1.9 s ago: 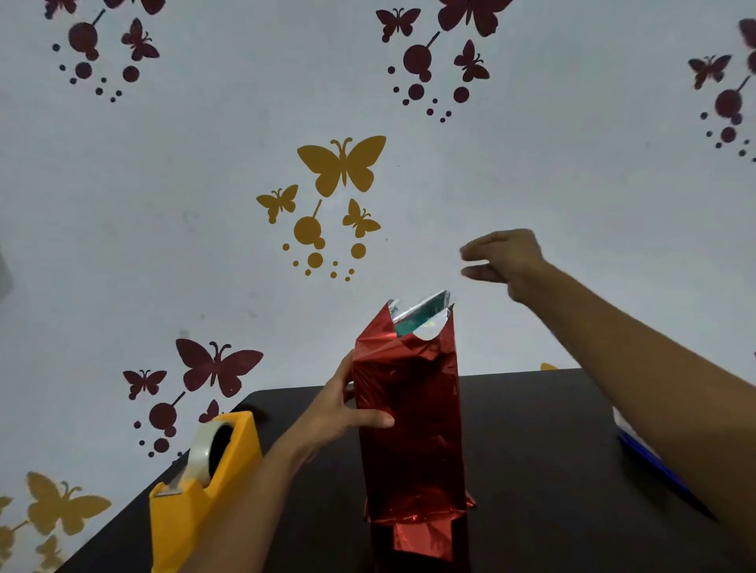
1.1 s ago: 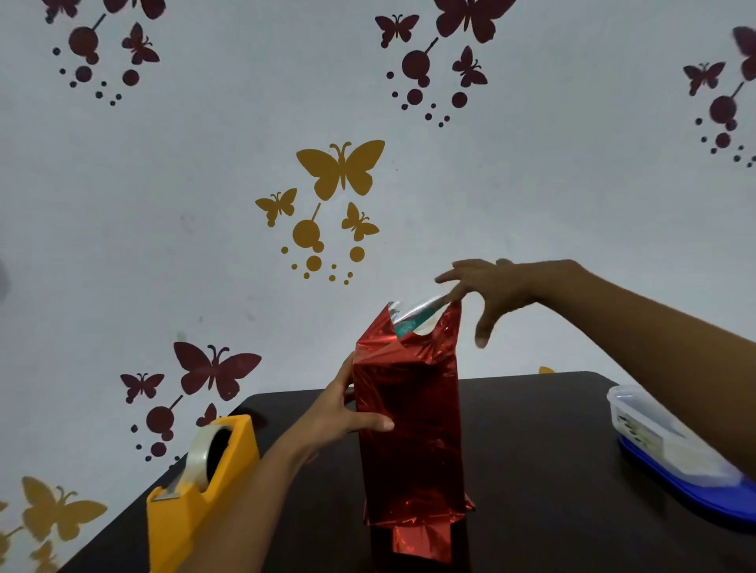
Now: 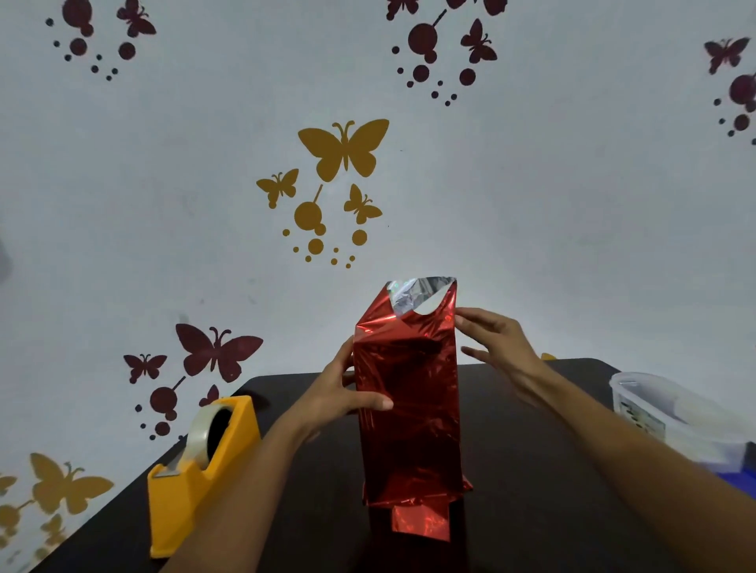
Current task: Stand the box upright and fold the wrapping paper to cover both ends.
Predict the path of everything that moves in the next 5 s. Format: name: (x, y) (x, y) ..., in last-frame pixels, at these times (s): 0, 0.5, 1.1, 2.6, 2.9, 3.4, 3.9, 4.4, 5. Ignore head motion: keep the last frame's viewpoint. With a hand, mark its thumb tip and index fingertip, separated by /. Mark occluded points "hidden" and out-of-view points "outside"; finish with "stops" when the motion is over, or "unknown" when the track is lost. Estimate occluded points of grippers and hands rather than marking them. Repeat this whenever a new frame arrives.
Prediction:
left hand: (394, 403)/(372, 334) (395, 401)/(370, 332) (395, 403)/(374, 333) (398, 407)/(366, 330) (345, 311)/(376, 334) (413, 325)/(380, 333) (410, 328)/(384, 332) (411, 340)/(403, 342) (416, 339)/(389, 333)
right hand: (451, 322)/(445, 316) (444, 325)/(408, 318) (438, 325)/(423, 305) (426, 329)/(401, 322) (402, 343)/(396, 322) (399, 344)/(392, 320) (394, 337)/(394, 321) (395, 348)/(394, 318) (397, 354)/(391, 320)

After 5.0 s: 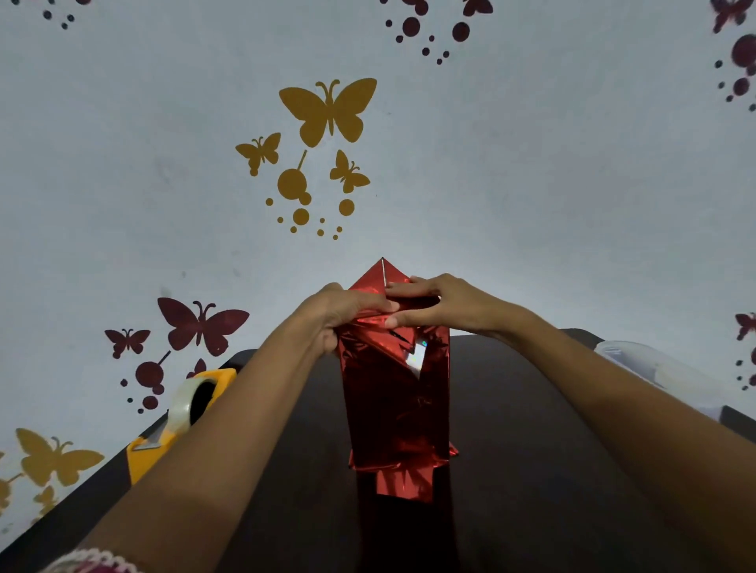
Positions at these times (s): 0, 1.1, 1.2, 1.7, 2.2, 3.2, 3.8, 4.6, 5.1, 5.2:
left hand: (403, 309)/(376, 304) (396, 306)/(374, 305) (398, 303)/(376, 305) (336, 299)/(327, 303) (178, 426)/(151, 451) (148, 429)/(153, 434) (148, 455)/(141, 466) (160, 489)/(150, 491) (399, 274)/(379, 274) (406, 275)/(376, 275)

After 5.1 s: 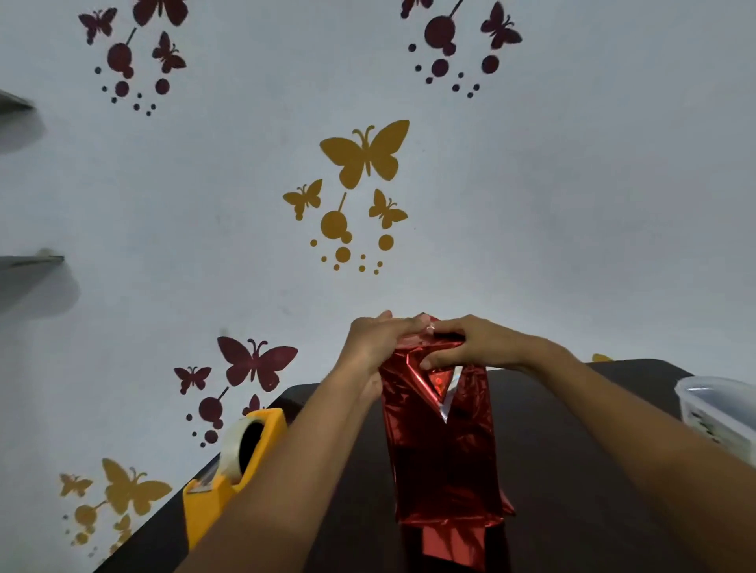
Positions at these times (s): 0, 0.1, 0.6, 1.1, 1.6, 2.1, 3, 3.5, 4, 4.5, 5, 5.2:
box wrapped in shiny red paper: (442, 432) (442, 430) (443, 431) (440, 429) (440, 428) (443, 427) (445, 416) (448, 421) (442, 428) stops
left hand: (433, 315)/(415, 314) (441, 315)/(412, 314) (435, 326)/(414, 327) (434, 333)/(385, 298) (432, 317)/(420, 338) (417, 409)/(396, 354) (424, 393)/(402, 354) (426, 407)/(401, 363) (450, 302)/(449, 285) (436, 293)/(452, 291) (445, 308)/(449, 309) (447, 308)/(450, 312)
right hand: (413, 368)/(409, 334) (417, 367)/(411, 345) (417, 363)/(406, 336) (417, 364)/(419, 309) (417, 364)/(412, 315) (491, 297)/(432, 290) (429, 327)/(431, 304) (438, 338)/(439, 330) (441, 323)/(437, 333) (454, 312)/(452, 304) (446, 326)/(446, 321) (448, 322)/(448, 326)

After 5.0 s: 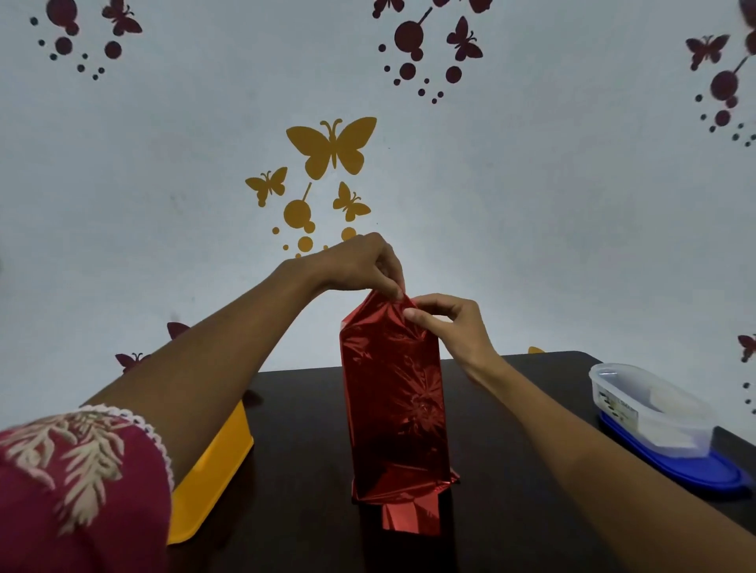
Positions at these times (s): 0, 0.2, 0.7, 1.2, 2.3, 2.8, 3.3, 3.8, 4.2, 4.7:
left hand: (403, 294)/(406, 295) (404, 294)/(407, 298) (391, 291)/(395, 301) (384, 304)/(392, 304) (385, 328)/(365, 343) (385, 323)/(368, 342) (196, 433)/(155, 465) (170, 446)/(161, 446) (154, 440)/(158, 440) (160, 473)/(144, 482)
right hand: (402, 310)/(402, 306) (404, 307)/(405, 310) (392, 344)/(429, 286) (393, 349)/(423, 286) (382, 299)/(393, 324) (367, 321)/(379, 331) stops

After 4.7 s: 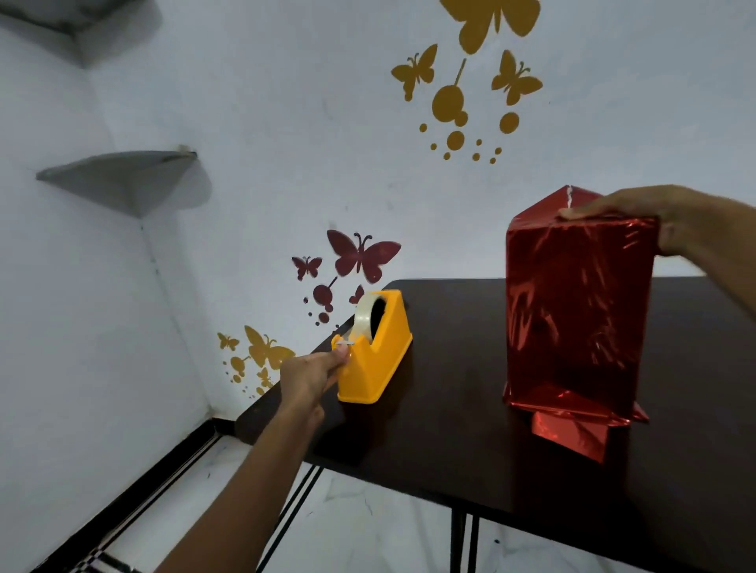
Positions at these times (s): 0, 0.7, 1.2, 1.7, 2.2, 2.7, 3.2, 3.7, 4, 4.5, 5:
left hand: (351, 346)/(340, 351) (478, 222)/(449, 223) (580, 192)/(564, 206) (567, 211)/(559, 208) (566, 214)/(529, 223) (559, 206)/(535, 225) (413, 246)/(408, 266) (360, 329)/(342, 339) (357, 324)/(349, 325) (348, 344)/(343, 349) (347, 345)/(345, 350)
right hand: (557, 218)/(576, 225) (556, 221)/(574, 225) (555, 217)/(568, 220) (557, 216)/(570, 224) (563, 220)/(574, 225) (559, 223)/(572, 226) (712, 94)/(652, 148) (345, 360)/(367, 336) (349, 351)/(364, 335) stops

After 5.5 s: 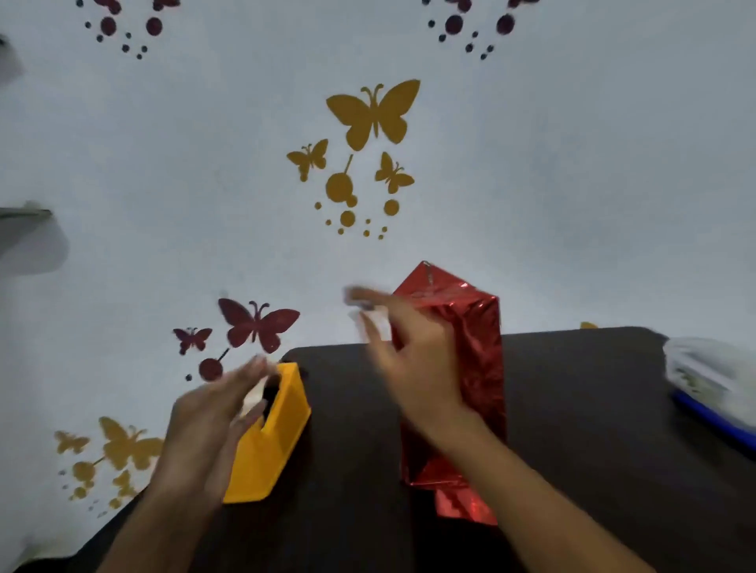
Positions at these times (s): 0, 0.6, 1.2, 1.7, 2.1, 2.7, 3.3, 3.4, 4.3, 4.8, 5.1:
box wrapped in shiny red paper: (468, 373) (454, 384) (451, 388) (450, 385) (450, 387) (447, 384) (444, 383) (442, 382) (457, 374) (438, 372) (436, 376)
left hand: (269, 368)/(282, 364) (469, 263)/(464, 272) (466, 262)/(459, 275) (474, 282)/(460, 287) (475, 286)/(464, 288) (473, 288)/(417, 236) (449, 263)/(403, 256) (446, 244)/(410, 257) (467, 346)/(403, 307) (435, 307)/(427, 274) (396, 219)/(398, 225)
right hand: (358, 309)/(350, 284) (470, 285)/(455, 297) (473, 284)/(453, 291) (479, 285)/(454, 306) (481, 287)/(455, 301) (485, 289)/(453, 292) (480, 287)/(446, 298) (484, 285)/(451, 294) (450, 262)/(445, 301) (448, 327)/(448, 288) (454, 326)/(450, 295)

